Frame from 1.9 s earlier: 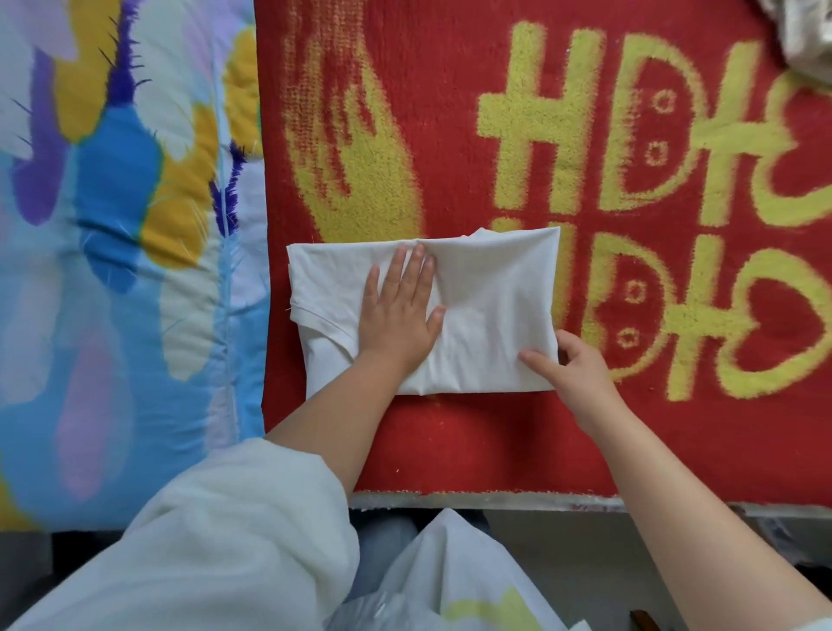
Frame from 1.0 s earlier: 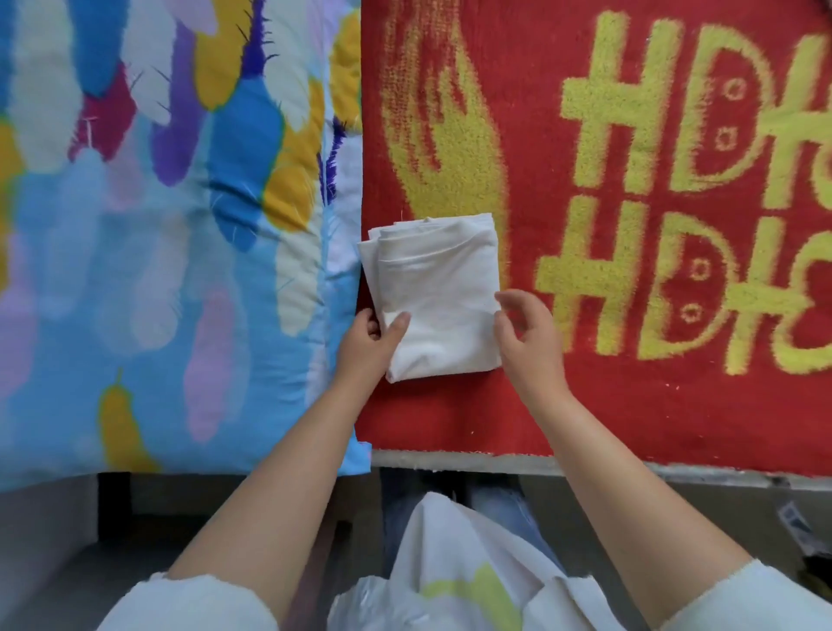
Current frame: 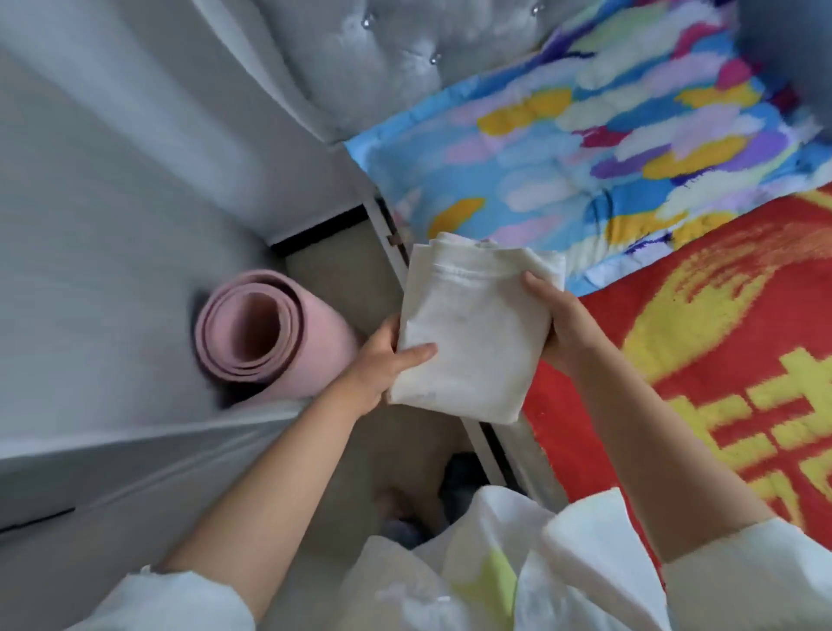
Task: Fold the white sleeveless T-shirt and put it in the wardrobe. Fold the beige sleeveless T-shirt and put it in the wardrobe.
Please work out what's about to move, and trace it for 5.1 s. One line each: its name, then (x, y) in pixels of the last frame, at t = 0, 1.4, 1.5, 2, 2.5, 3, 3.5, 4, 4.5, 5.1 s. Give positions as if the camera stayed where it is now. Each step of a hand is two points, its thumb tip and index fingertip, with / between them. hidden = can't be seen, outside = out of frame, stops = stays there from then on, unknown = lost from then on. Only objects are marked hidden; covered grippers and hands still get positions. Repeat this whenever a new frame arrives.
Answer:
white sleeveless T-shirt: (476, 328) hidden hidden hidden hidden hidden hidden outside hidden hidden

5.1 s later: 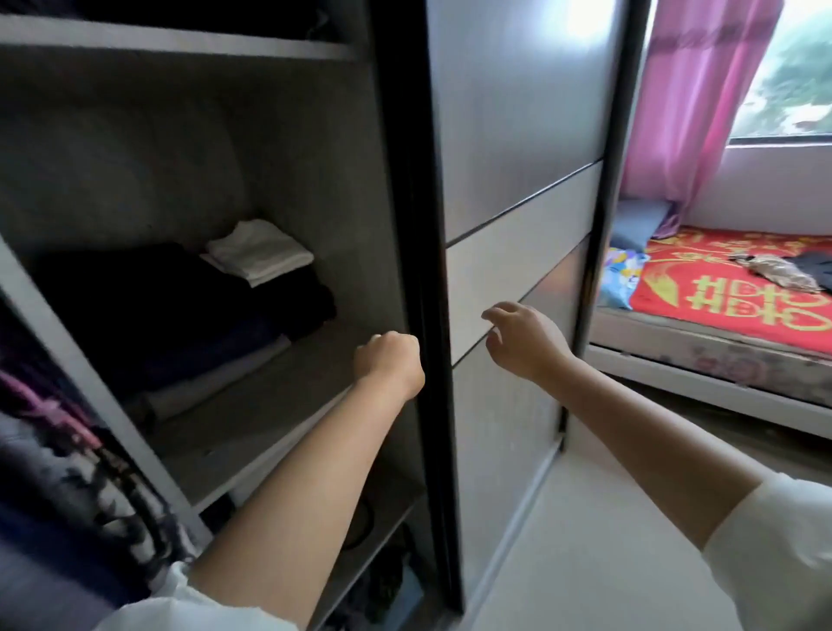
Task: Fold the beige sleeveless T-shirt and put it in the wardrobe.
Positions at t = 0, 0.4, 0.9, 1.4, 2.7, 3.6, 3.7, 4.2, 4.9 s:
beige sleeveless T-shirt with dark trim: (780, 271) (780, 271) (780, 271) (780, 271) (780, 271) (792, 270) (794, 271) (821, 270) outside
left hand: (401, 359)/(406, 356) (721, 322)/(720, 311) outside outside (775, 254)/(769, 257) (773, 299)/(756, 300) (770, 302)/(756, 298) (828, 299)/(828, 306) outside
right hand: (491, 328)/(482, 315) (810, 308)/(798, 303) outside outside outside (809, 299)/(813, 300) (813, 303)/(815, 311) outside outside

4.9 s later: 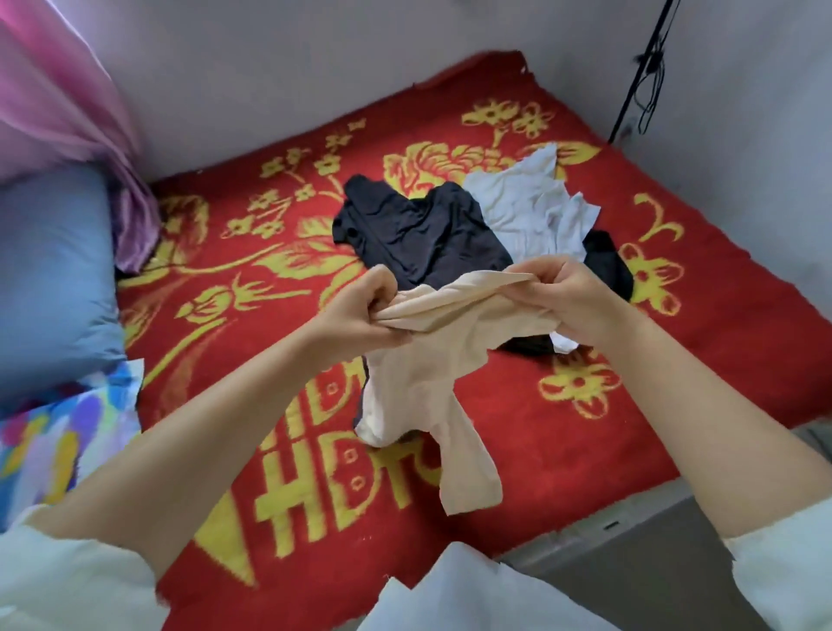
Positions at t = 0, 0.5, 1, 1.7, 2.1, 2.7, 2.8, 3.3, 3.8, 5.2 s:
beige sleeveless T-shirt with dark trim: (429, 371) (439, 388) (410, 388) (402, 325) (305, 318) (328, 487) (312, 438) (217, 264) (296, 443) (345, 465)
left hand: (412, 338)/(389, 312) (318, 307)/(309, 317) (392, 315)/(365, 326) (212, 357)/(192, 362) (19, 208)/(53, 229) (167, 493)/(123, 498) (129, 425)/(114, 424) (18, 432)/(46, 415) (188, 620)/(210, 586) (259, 411)/(239, 405)
right hand: (498, 286)/(486, 292) (401, 254)/(412, 271) (429, 265)/(421, 267) (494, 100)/(464, 110) (444, 71)/(393, 118) (426, 355)/(441, 344) (399, 296)/(409, 287) (373, 226)/(363, 221) (463, 477)/(454, 468) (349, 368)/(356, 348)

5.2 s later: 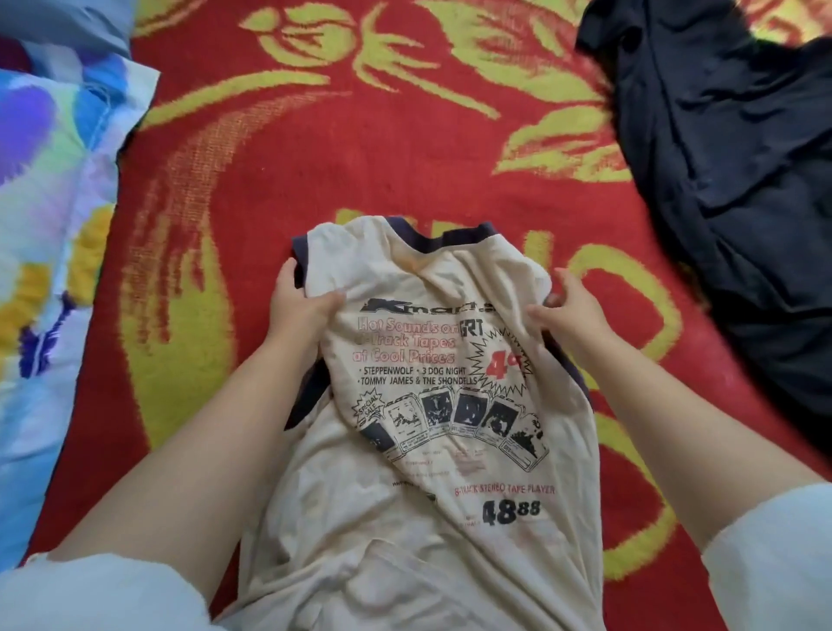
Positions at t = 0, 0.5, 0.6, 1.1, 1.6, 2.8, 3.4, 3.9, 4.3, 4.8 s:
beige sleeveless T-shirt with dark trim: (435, 449) (430, 538) (425, 535) (447, 565) (487, 592) hidden hidden outside (370, 491) (378, 306)
left hand: (342, 292)/(308, 257) (338, 569)/(340, 556) (329, 590)/(345, 549) (398, 414)/(396, 403) (544, 428)/(528, 448) unknown
right hand: (527, 305)/(548, 272) (528, 502)/(543, 457) (482, 508)/(496, 498) (408, 559)/(437, 570) outside unknown

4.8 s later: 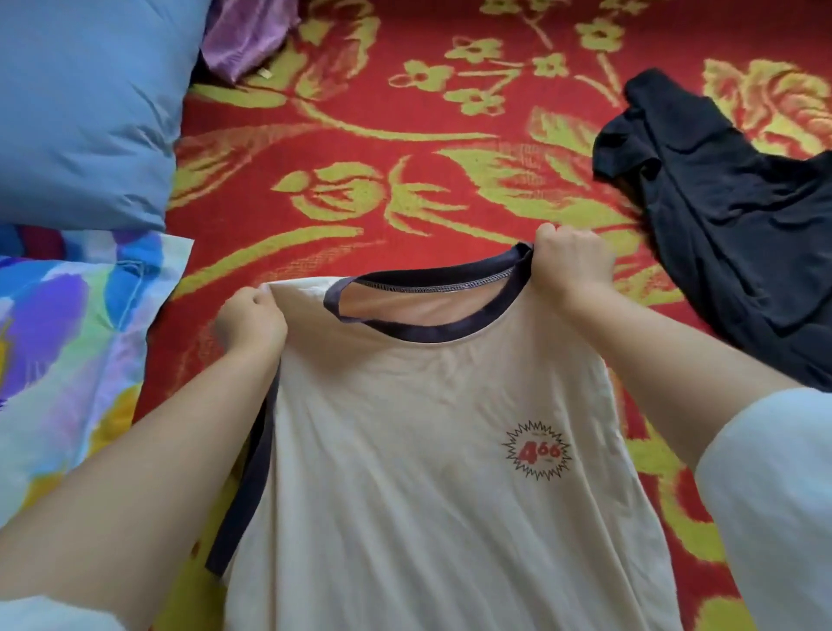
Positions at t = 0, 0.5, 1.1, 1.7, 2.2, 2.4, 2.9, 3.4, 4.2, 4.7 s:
beige sleeveless T-shirt with dark trim: (442, 481) (441, 511) (457, 616) (468, 615) outside outside outside outside outside outside
left hand: (249, 282)/(255, 297) (322, 364)/(305, 307) (242, 511)/(226, 543) (214, 566)/(182, 515) outside outside outside outside outside outside
right hand: (558, 240)/(555, 239) (616, 335)/(604, 318) (641, 519)/(631, 538) (715, 508)/(731, 487) outside outside outside outside outside outside

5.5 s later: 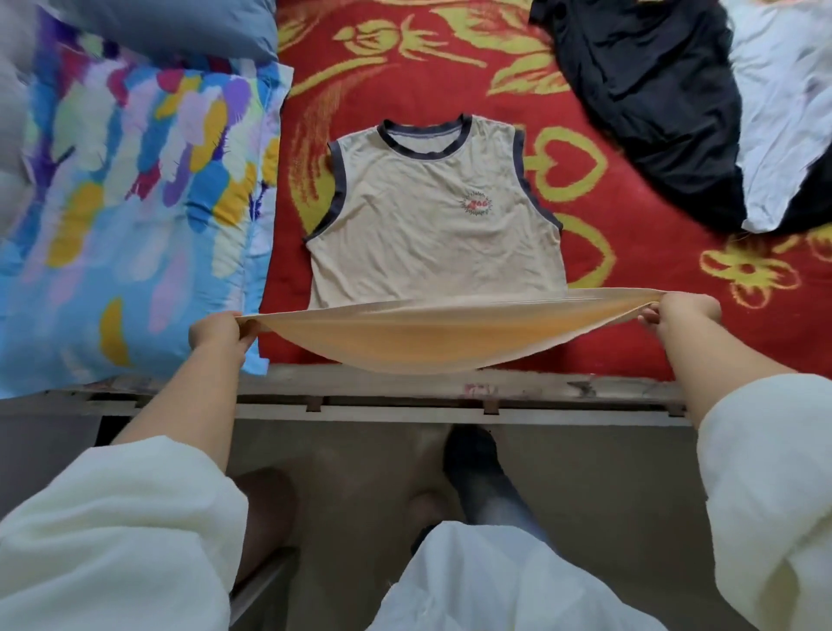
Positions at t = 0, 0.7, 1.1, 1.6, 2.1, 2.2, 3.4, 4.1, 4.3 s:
beige sleeveless T-shirt with dark trim: (439, 260) (427, 182) (429, 188) (430, 194) (430, 181) (430, 184) (430, 187) (434, 199) (438, 191)
left hand: (240, 322)/(243, 309) (258, 159)/(258, 149) unknown
right hand: (693, 321)/(661, 309) (596, 129)/(601, 116) unknown

